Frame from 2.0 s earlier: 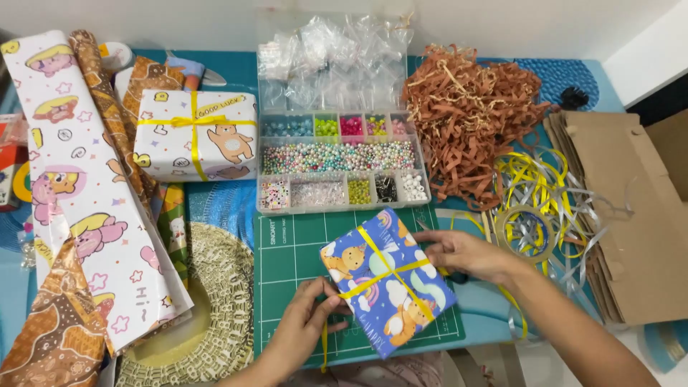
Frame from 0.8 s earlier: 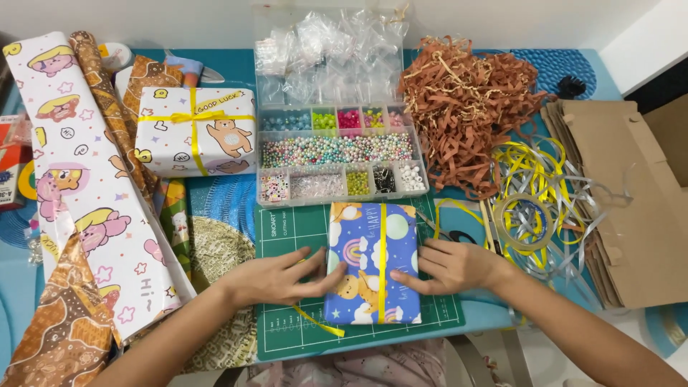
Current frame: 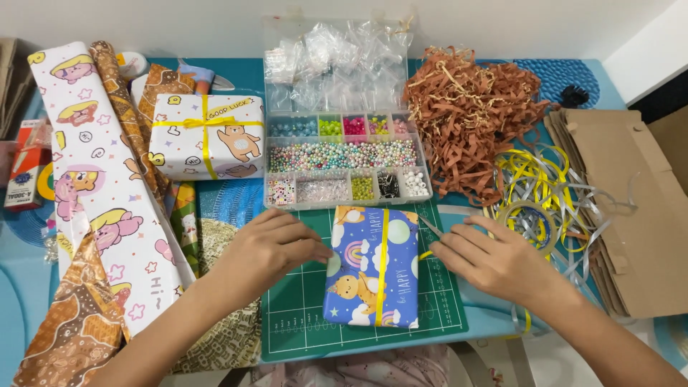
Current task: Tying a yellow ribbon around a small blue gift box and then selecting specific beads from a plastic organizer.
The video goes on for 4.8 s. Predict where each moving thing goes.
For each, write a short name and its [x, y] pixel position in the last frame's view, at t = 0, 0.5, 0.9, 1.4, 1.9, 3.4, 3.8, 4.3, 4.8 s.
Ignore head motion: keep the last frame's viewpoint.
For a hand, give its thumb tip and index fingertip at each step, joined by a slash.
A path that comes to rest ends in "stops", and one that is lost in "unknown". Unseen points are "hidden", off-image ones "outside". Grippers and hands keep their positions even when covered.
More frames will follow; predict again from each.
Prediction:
yellow ribbon: [382, 267] [390, 244] [384, 247] [386, 247] [383, 258] [389, 250] [390, 244] [395, 246] [395, 249]
left hand: [326, 253]/[323, 255] [383, 250]/[385, 232] [379, 245]/[383, 244] [401, 250]/[400, 243] [372, 268]/[360, 256] [383, 246]/[383, 228] [382, 234]/[385, 217] [390, 237]/[386, 237] [366, 217]/[386, 204]
right hand: [440, 253]/[440, 245] [376, 242]/[374, 228] [387, 266]/[383, 259] [377, 265]/[390, 266] [385, 254]/[369, 250] [402, 253]/[389, 248] [403, 255]/[388, 245] [405, 254]/[391, 246] [406, 276]/[409, 263]

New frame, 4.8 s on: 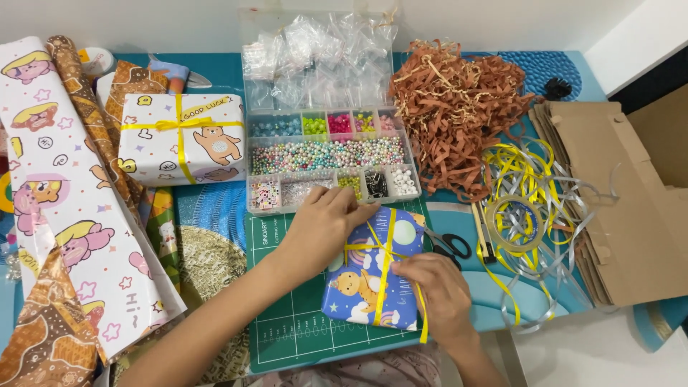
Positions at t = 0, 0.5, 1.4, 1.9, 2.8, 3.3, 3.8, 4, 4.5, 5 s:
blue patterned gift box: [374, 268] [375, 284] [367, 288] [364, 295] [363, 296] [360, 297] [361, 297] [361, 299] stops
yellow ribbon: [386, 250] [379, 271] [368, 272] [375, 272] [367, 281] stops
left hand: [355, 218]/[375, 204] [341, 233]/[344, 233] [331, 244]/[323, 235] [359, 292]/[363, 269] [346, 268]/[352, 259] [346, 278]/[347, 264] [343, 269]/[344, 263] [345, 274]/[340, 273] [346, 288]/[340, 280] [368, 276]/[366, 279]
right hand: [398, 278]/[400, 266] [402, 284]/[390, 267] [386, 279]/[376, 273] [388, 286]/[378, 274] [390, 296]/[378, 281] [394, 294]/[367, 279] [398, 295]/[366, 279] [395, 301]/[368, 282] [385, 305]/[368, 281] [395, 301]/[369, 285]

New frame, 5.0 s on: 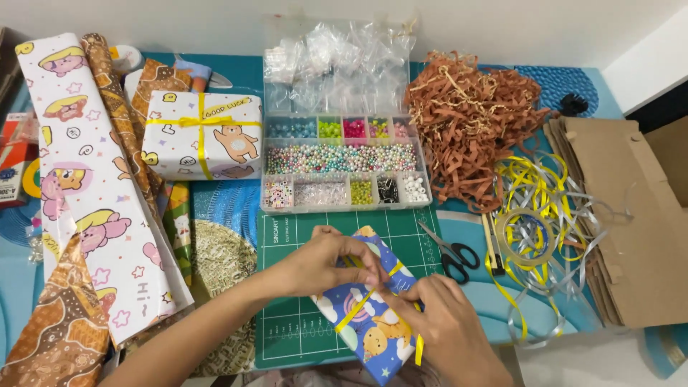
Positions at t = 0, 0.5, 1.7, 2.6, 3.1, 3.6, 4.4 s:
left hand: [379, 279]/[376, 282] [368, 274]/[366, 271] [346, 222]/[354, 216] [365, 296]/[363, 297] [340, 296]/[333, 291] [366, 269]/[368, 268] [330, 279]/[337, 278]

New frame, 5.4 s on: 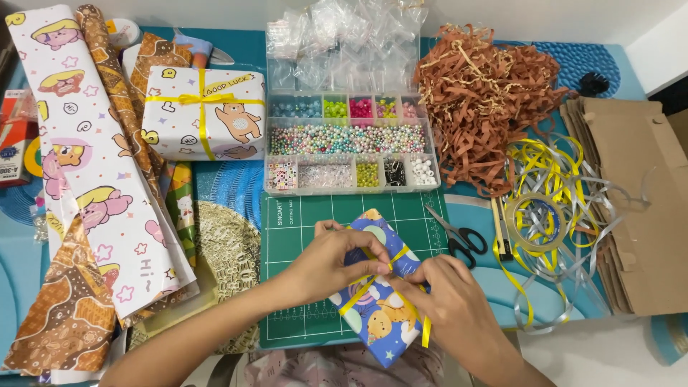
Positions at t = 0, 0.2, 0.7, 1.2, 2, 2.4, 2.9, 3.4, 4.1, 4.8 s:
left hand: [390, 271]/[385, 272] [388, 275]/[389, 277] [377, 269]/[379, 273] [384, 273]/[381, 273] [384, 277]/[381, 274] [384, 279]/[382, 273] [378, 279]/[387, 275] [380, 274]/[366, 263] [378, 272]/[366, 259] [383, 277]/[367, 257]
right hand: [412, 291]/[388, 275] [417, 285]/[398, 283] [428, 282]/[394, 269] [414, 279]/[407, 248] [403, 295]/[397, 292] [395, 274]/[396, 273] [391, 278]/[390, 269] [391, 266]/[395, 260] [388, 273]/[386, 266] [389, 270]/[388, 262]

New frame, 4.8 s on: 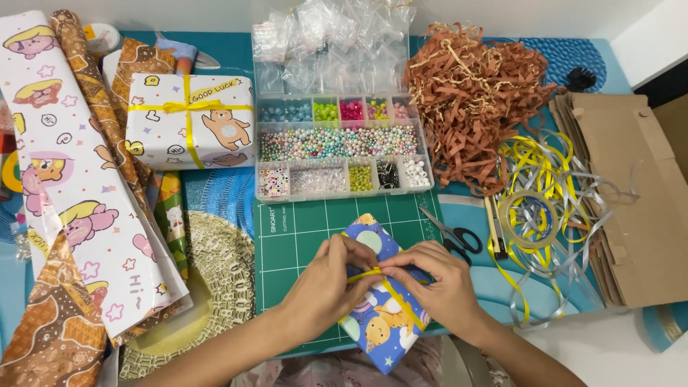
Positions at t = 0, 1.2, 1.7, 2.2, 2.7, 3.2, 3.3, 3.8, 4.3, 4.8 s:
left hand: [379, 281]/[362, 261] [375, 271]/[355, 257] [375, 275]/[357, 256] [371, 277]/[364, 253] [371, 284]/[358, 259] [375, 265]/[376, 252] [376, 270]/[380, 253] [371, 276]/[367, 250] [364, 252]/[354, 242] [351, 238]/[348, 249]
right hand: [385, 274]/[383, 266] [386, 273]/[382, 267] [383, 272]/[381, 269] [381, 269]/[380, 275] [382, 277]/[376, 269] [377, 291]/[382, 285] [374, 292]/[384, 289] [376, 291]/[379, 282] [393, 305]/[386, 283] [394, 297]/[398, 291]

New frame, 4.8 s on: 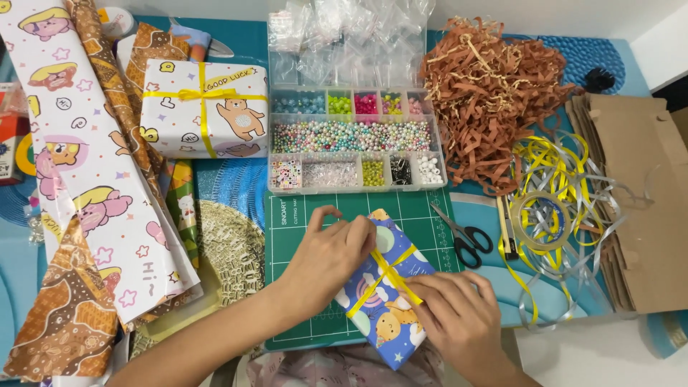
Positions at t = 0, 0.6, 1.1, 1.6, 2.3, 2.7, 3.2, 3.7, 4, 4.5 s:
left hand: [365, 234]/[362, 245] [361, 252]/[357, 252] [354, 275]/[343, 256] [387, 279]/[412, 259] [372, 246]/[389, 238] [369, 268]/[383, 247] [375, 268]/[382, 245] [373, 266]/[364, 259] [372, 264]/[362, 253] [371, 262]/[362, 261]
right hand: [407, 295]/[411, 289] [406, 302]/[410, 286] [419, 254]/[417, 238] [404, 281]/[411, 272] [404, 290]/[406, 284] [412, 290]/[407, 283] [411, 281]/[412, 277] [410, 281]/[416, 277] [404, 276]/[409, 268] [420, 283]/[419, 293]

